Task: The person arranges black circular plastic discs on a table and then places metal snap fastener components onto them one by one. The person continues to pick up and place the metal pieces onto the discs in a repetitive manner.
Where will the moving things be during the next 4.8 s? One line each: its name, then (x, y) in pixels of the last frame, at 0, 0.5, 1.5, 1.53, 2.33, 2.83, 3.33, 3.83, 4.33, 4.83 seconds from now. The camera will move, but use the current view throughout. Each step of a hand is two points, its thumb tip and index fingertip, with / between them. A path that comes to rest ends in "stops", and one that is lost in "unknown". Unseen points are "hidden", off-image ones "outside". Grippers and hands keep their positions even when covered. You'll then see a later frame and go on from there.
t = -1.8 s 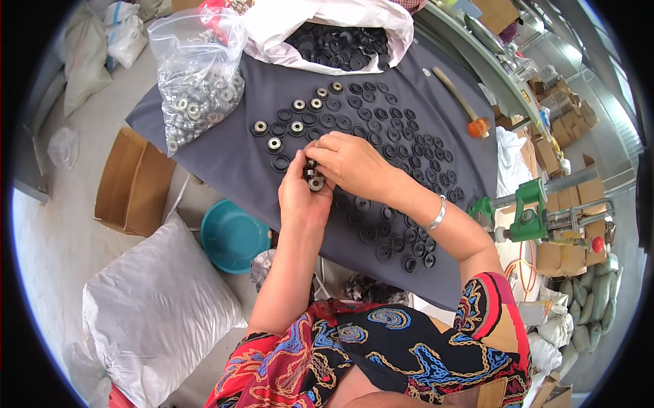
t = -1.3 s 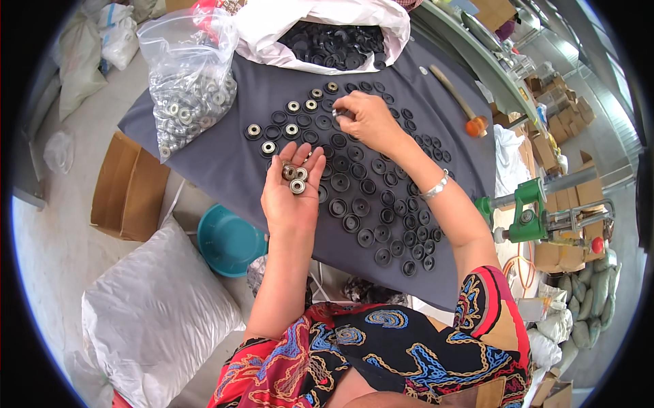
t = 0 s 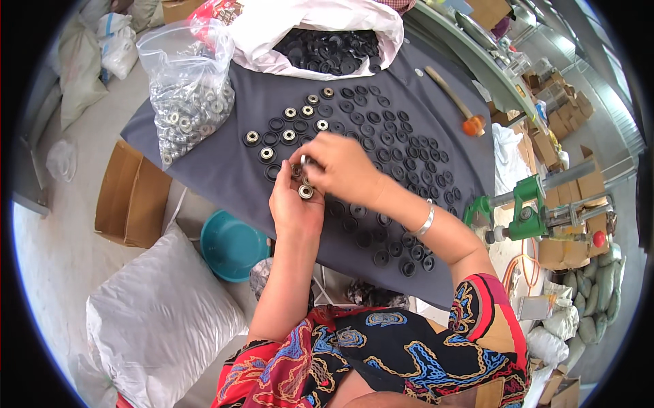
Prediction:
small silver metal ring: (304, 160) (328, 108) stops
small silver metal ring: hidden (291, 173) (293, 169) (293, 169) (347, 119) (339, 124) stops
small silver metal ring: (303, 179) (305, 180) (306, 178) (307, 178) (310, 180) (311, 180) (322, 187) (357, 99) (348, 105) (348, 106)
small silver metal ring: (306, 191) (303, 192) (302, 189) (303, 189) (308, 192) (307, 191) (321, 194) (317, 194) stops
left hand: (281, 164)/(303, 150) (279, 163)/(302, 151) (280, 161)/(302, 148) (280, 160)/(303, 148) (288, 163)/(307, 151) (282, 163)/(305, 151) (301, 163)/(323, 154) (298, 163)/(321, 154) (290, 163)/(317, 152) (286, 163)/(315, 150)
right hand: (312, 162)/(306, 151) (331, 111)/(328, 103) (325, 126)/(324, 117) (321, 138)/(319, 128) (344, 125)/(343, 118) (344, 127)/(342, 119) (332, 192)/(328, 183) (355, 106)/(355, 98) (349, 107)/(348, 100) (323, 199)/(311, 187)

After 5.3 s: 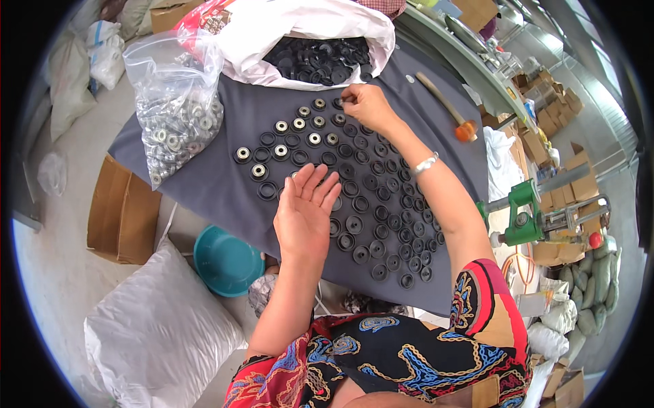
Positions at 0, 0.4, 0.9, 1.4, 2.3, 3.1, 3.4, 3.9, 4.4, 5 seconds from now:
small silver metal ring: (341, 101) (340, 100) (353, 95) (354, 106) stops
handful of silver metal rings: hidden hidden hidden hidden hidden hidden hidden hidden (158, 83) (310, 275)
left hand: (285, 181)/(312, 167) (290, 181)/(315, 169) (289, 182)/(312, 170) (292, 182)/(315, 170) (200, 116)/(221, 102) (181, 83)/(180, 79) (186, 101)/(181, 98) (186, 91)/(181, 89) (148, 66)/(155, 66) (298, 247)/(318, 245)
right hand: (343, 108)/(341, 101) (342, 105)/(341, 99) (353, 101)/(353, 94) (354, 111)/(353, 104) (441, 247)/(442, 241) (440, 287)/(444, 281) stops

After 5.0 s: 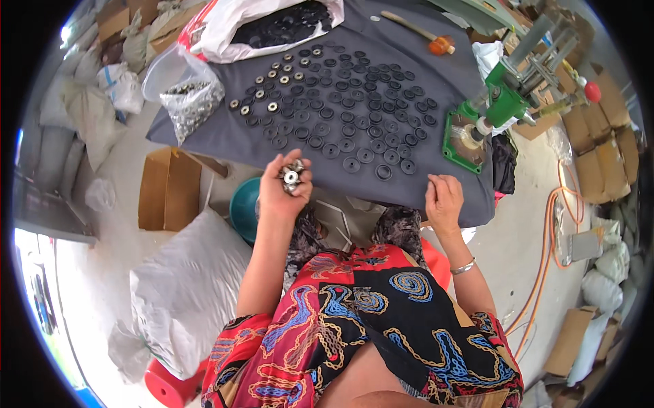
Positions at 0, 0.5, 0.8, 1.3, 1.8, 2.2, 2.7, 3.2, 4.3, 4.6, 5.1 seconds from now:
handful of silver metal rings: (291, 177) (307, 201) (307, 197) (296, 193) (280, 184) (276, 185) (278, 184) (288, 195) (279, 187) (275, 186) (281, 185)
small silver metal ring: hidden hidden hidden (292, 174) (278, 128) (272, 131) stops
left hand: (276, 154)/(292, 150) (297, 176)/(311, 177) (296, 173)/(308, 179) (285, 168)/(299, 170) (263, 168)/(278, 161) (260, 170)/(276, 163) (254, 170)/(277, 160) (256, 164)/(283, 163) (265, 163)/(283, 166) (256, 168)/(273, 164) (260, 166)/(283, 157)
right hand: (428, 184)/(428, 177) (314, 191)/(309, 182) (313, 182)/(311, 180) (298, 176)/(293, 172) (280, 131)/(276, 124) (276, 132)/(272, 126) (275, 133)/(277, 129) (276, 180)/(277, 174) (287, 151)/(284, 143) (290, 143)/(286, 136) (283, 147)/(282, 138)

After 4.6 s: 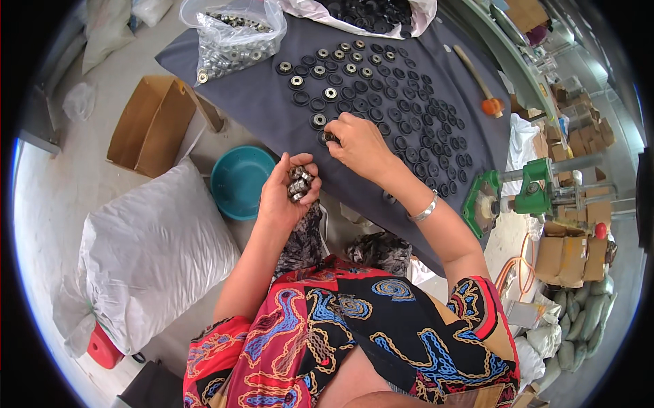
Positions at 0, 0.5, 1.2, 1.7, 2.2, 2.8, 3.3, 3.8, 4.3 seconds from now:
handful of silver metal rings: (298, 184) (306, 185) (318, 199) (324, 193) (311, 188) (314, 190) (321, 197) (328, 193) (317, 189)
small silver metal ring: hidden hidden hidden (334, 171) (339, 125) stops
small silver metal ring: hidden hidden hidden hidden hidden hidden hidden (339, 176) (362, 118)
left hand: (283, 154)/(306, 158) (290, 154)/(320, 155) (310, 160)/(330, 170) (324, 165)/(333, 174) (305, 159)/(323, 164) (296, 155)/(326, 162) (323, 166)/(337, 171) (330, 166)/(331, 178) (313, 160)/(328, 170)
right hand: (333, 142)/(331, 132) (328, 145)/(330, 135) (327, 186)/(326, 175) (339, 174)/(336, 160) (342, 129)/(340, 119) (327, 177)/(328, 164) (338, 185)/(335, 176) (340, 183)/(340, 175) (366, 124)/(363, 114)

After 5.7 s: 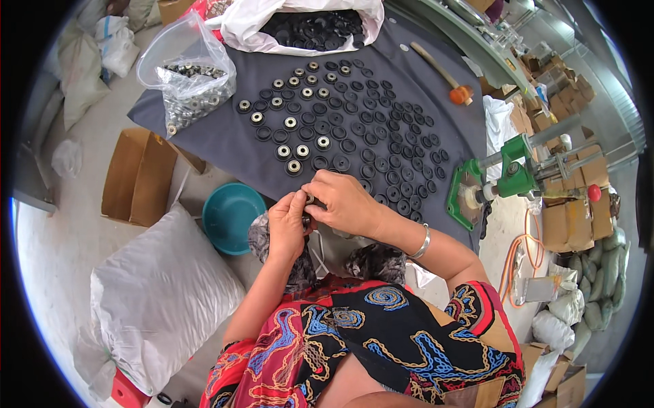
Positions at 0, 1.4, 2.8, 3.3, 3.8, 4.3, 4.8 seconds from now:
handful of silver metal rings: (306, 219) (292, 216) hidden (317, 204) (320, 214) (296, 214) (292, 219)
small silver metal ring: (309, 198) hidden hidden (324, 126) stops
small silver metal ring: hidden hidden hidden hidden (328, 187) (349, 129) (349, 84)
left hand: (298, 189)/(311, 199) (272, 183)/(299, 186) (297, 160)/(311, 172) (314, 177)/(320, 187) (320, 184)/(323, 197) (296, 195)/(301, 191) (291, 194)/(298, 196)
right hand: (312, 205)/(312, 197) (325, 133)/(327, 128) (306, 199)/(305, 193) (319, 179)/(319, 176) (327, 196)/(319, 186) (351, 136)/(349, 125) (348, 89)/(347, 83)

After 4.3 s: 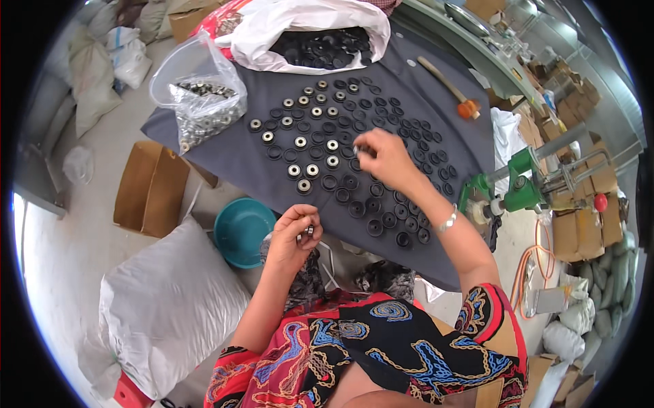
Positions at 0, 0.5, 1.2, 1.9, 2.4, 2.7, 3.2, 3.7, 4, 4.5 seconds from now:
handful of silver metal rings: (306, 234) (302, 238) (291, 229) (358, 182) (329, 159) (330, 160) (330, 163) (317, 160) stops
small silver metal ring: (358, 149) (357, 103) (351, 106) stops
small silver metal ring: hidden hidden hidden (370, 201) (385, 83) (370, 77) (370, 84) (364, 78) stops
left hand: (306, 216)/(310, 211) (301, 215)/(308, 216) (276, 207)/(295, 204) (344, 145)/(378, 143) (314, 142)/(332, 135) (316, 144)/(333, 138) (317, 146)/(336, 141) (298, 145)/(318, 131) stops
right hand: (360, 157)/(357, 145) (356, 109)/(355, 102) (348, 114)/(347, 108) (371, 200)/(366, 187) (387, 91)/(386, 83) (372, 84)/(371, 79) (371, 88)/(371, 84) (330, 161)/(329, 148) (330, 170)/(328, 161) (342, 155)/(335, 140)

